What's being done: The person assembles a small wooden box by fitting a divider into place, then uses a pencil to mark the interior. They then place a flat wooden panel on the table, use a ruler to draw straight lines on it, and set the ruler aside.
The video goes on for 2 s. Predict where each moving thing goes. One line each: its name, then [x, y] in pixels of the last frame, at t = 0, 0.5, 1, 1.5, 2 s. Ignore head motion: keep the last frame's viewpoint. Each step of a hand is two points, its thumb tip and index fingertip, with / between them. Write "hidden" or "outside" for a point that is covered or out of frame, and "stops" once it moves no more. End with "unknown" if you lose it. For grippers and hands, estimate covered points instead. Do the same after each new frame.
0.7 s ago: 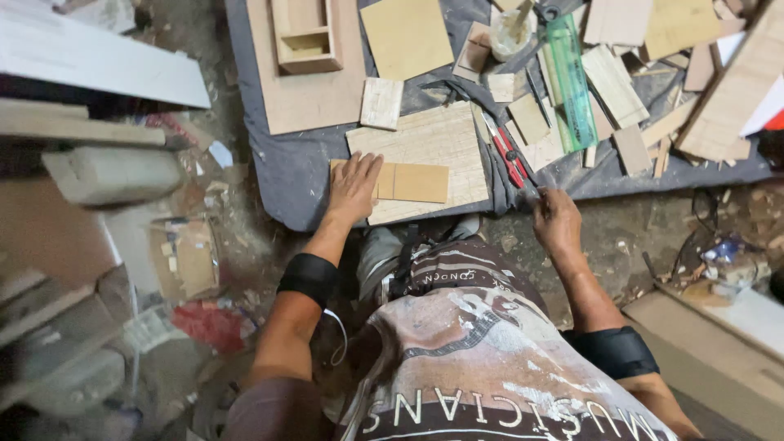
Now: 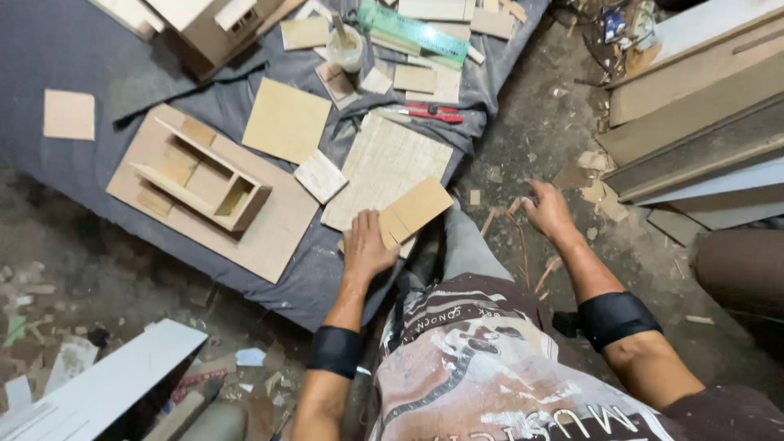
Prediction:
tan rectangular wooden strip: [398, 220] [389, 237] [443, 165] [412, 163] [400, 210]
hand saw with orange handle: hidden outside outside outside [696, 120]
left hand: [394, 245]/[376, 210] [406, 255]/[376, 238] [469, 178]/[425, 171] [429, 185]/[390, 164] [397, 235]/[386, 192]
right hand: [523, 197]/[528, 179] [578, 87]/[585, 61] outside outside [722, 128]/[719, 142]

